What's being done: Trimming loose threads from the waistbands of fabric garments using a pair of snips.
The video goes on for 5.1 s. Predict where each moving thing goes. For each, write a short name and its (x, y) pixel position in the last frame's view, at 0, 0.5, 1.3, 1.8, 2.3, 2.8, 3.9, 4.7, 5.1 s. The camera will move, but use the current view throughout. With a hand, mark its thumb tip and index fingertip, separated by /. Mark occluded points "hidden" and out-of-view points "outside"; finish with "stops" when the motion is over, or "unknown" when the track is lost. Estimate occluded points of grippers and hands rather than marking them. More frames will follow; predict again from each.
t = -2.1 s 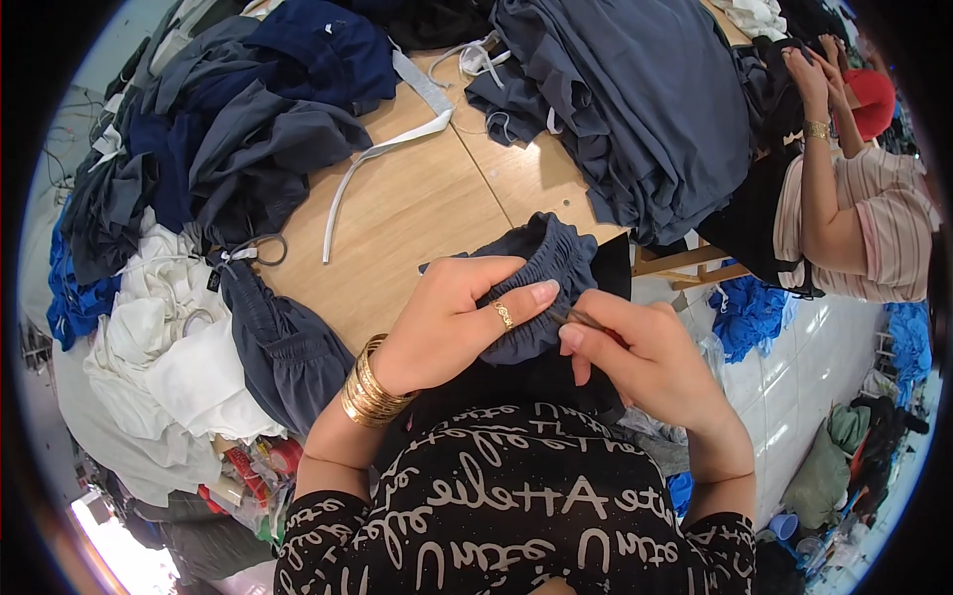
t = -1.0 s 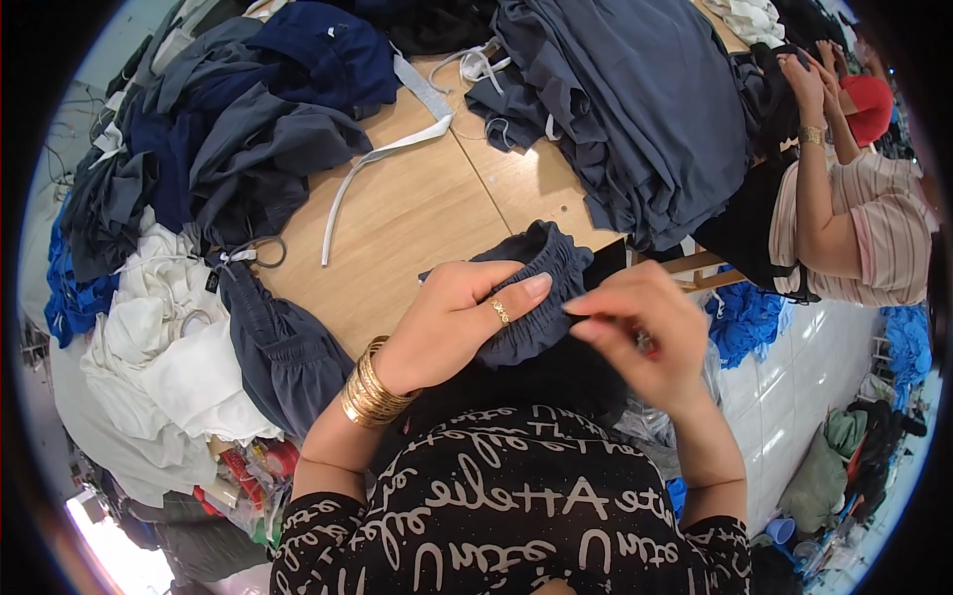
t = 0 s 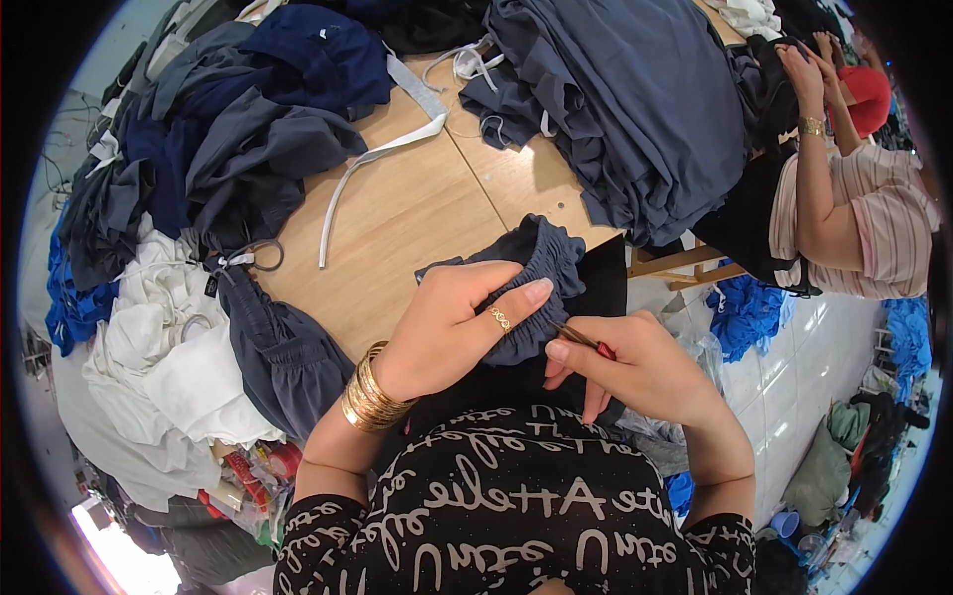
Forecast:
gray garment with elastic waistband: (536, 268) (536, 270) (538, 264) (537, 267) (534, 266) (535, 265) (526, 311) (541, 314) (538, 310)
red-handled thread snips: (587, 342) (587, 341) (589, 329) (591, 331) (628, 336) (641, 295) (588, 269) (664, 266) (663, 263)
left hand: (540, 286)/(519, 306) (544, 289)/(512, 308) (540, 277)/(529, 299) (549, 289)/(531, 303) (540, 289)/(526, 307) (534, 284)/(519, 298) (515, 338)/(519, 317) (472, 332)/(474, 310) (467, 329)/(471, 306)
right hand: (556, 349)/(562, 373) (555, 350)/(568, 381) (558, 344)/(564, 384) (560, 347)/(560, 387) (558, 327)/(563, 291) (599, 281)/(605, 278) (560, 312)/(539, 275) (634, 315)/(644, 295) (635, 303)/(645, 300)

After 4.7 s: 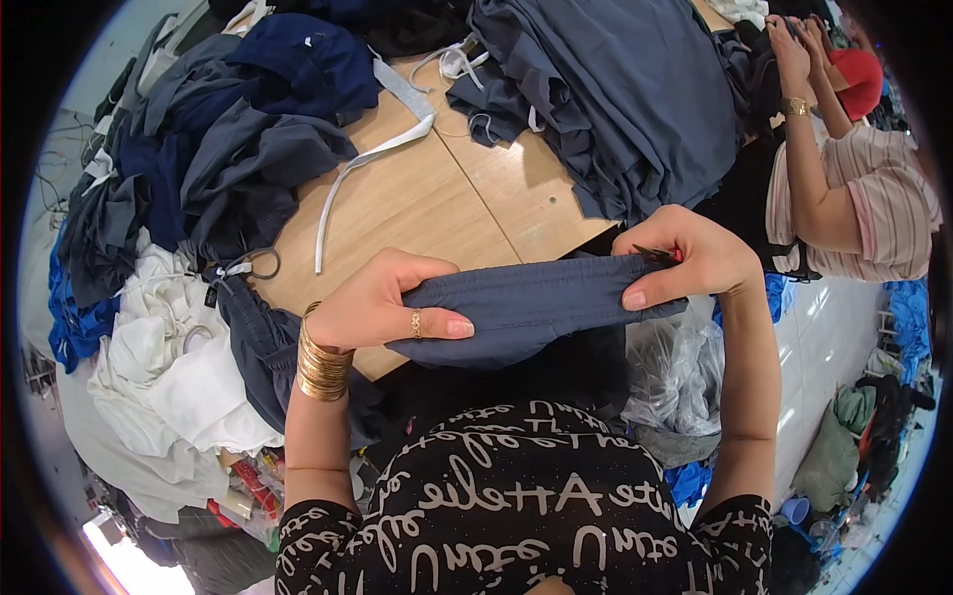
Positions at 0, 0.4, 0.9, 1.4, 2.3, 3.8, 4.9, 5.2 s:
gray garment with elastic waistband: (533, 309) (530, 305) (530, 306) (524, 304) (505, 292) (531, 293) (558, 306) (563, 288)
red-handled thread snips: (657, 256) (655, 253) (658, 251) (637, 280) (620, 391) (666, 342) (716, 247) (714, 225)
left hand: (465, 331)/(467, 308) (460, 328)/(464, 305) (464, 330)/(469, 304) (476, 285)/(476, 262) (445, 266)/(406, 256) (469, 269)/(451, 249) (495, 265)/(486, 296) (495, 287)/(500, 267)
right hand: (628, 307)/(638, 286) (627, 295)/(639, 292) (629, 290)/(648, 285) (596, 300)/(605, 281) (593, 342)/(588, 321) (633, 327)/(639, 312) (669, 281)/(680, 270) (662, 248)/(673, 241)

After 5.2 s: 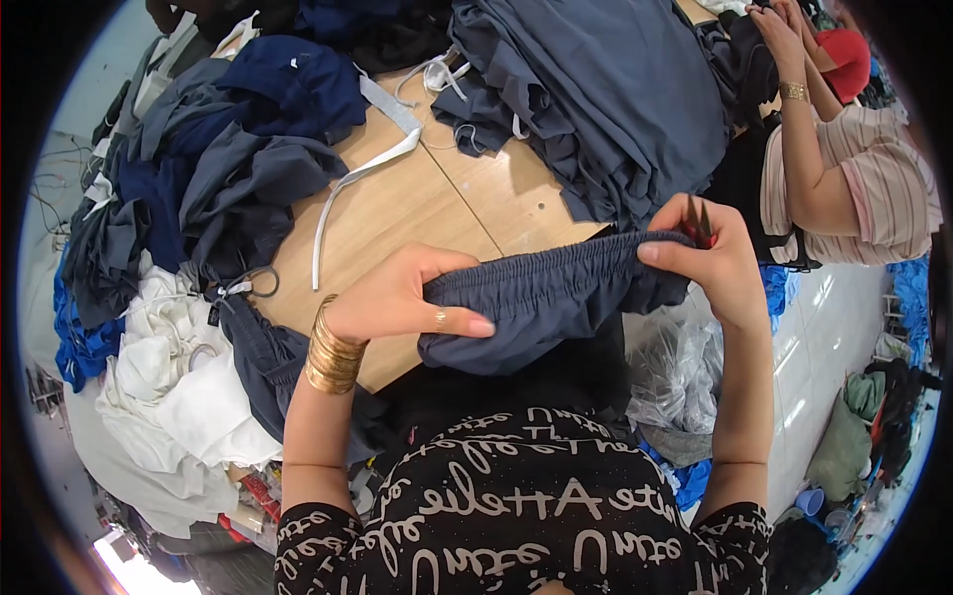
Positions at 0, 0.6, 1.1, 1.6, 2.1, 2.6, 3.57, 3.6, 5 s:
gray garment with elastic waistband: (548, 297) (449, 248) (468, 281) (498, 269) (507, 271) (504, 264) (501, 272) (501, 272) (487, 274)
red-handled thread snips: (698, 225) (623, 211) (549, 203) (566, 205) (590, 221) (589, 242) (478, 348) (478, 348) (520, 321)
left hand: (481, 300)/(486, 279) (397, 169)/(423, 142) (438, 215)/(455, 195) (436, 219)/(457, 221) (482, 255)/(479, 202) (476, 247)/(487, 206) (464, 307)/(446, 258) (460, 307)/(444, 259) (446, 260)/(449, 250)
right hand: (646, 252)/(658, 244) (490, 303)/(487, 285) (495, 218)/(492, 195) (520, 221)/(518, 227) (536, 251)/(535, 238) (537, 263)/(530, 253) (477, 348)/(463, 281) (478, 347)/(462, 280) (475, 313)/(495, 279)

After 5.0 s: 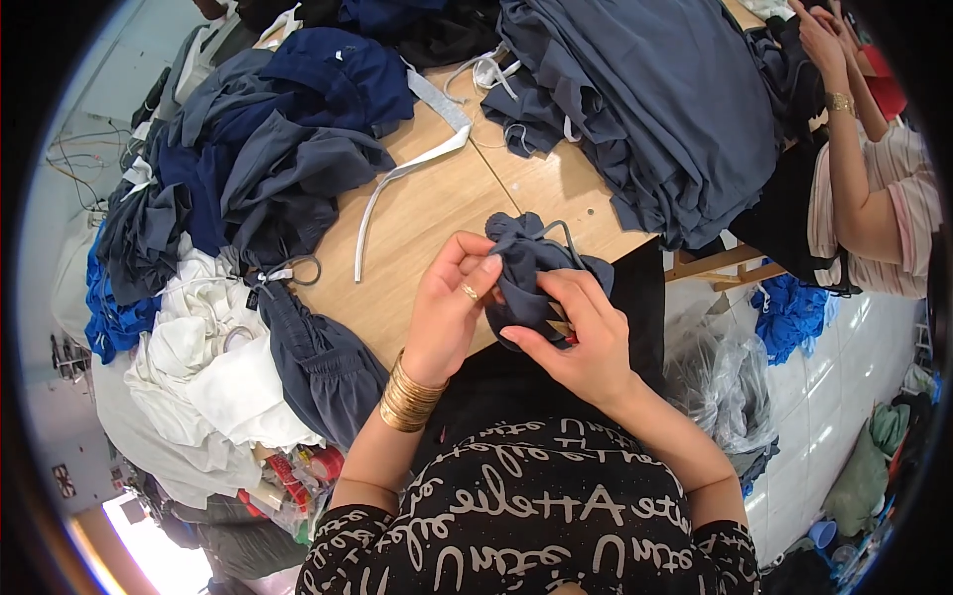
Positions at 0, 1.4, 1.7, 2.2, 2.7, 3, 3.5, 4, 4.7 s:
gray garment with elastic waistband: (533, 277) (553, 290) (557, 289) (557, 293) (560, 293) (562, 297) (565, 293) (558, 286) (540, 280)
red-handled thread snips: (563, 327) (626, 273) (625, 261) (625, 263) (627, 267) (626, 266) (619, 269) (613, 281) (610, 267)
left hand: (493, 259)/(496, 249) (534, 258)/(537, 261) (534, 257)/(545, 254) (530, 262)/(552, 241) (526, 256)/(561, 252) (529, 258)/(566, 260) (526, 268)/(570, 262) (513, 254)/(559, 253) (497, 241)/(524, 231)
right hand: (518, 315)/(541, 283) (575, 287)/(575, 270) (578, 282)/(578, 280) (580, 284)/(581, 284) (579, 291)/(584, 294) (571, 287)/(571, 283) (565, 281)/(561, 278) (551, 298)/(552, 287) (571, 274)/(553, 267)

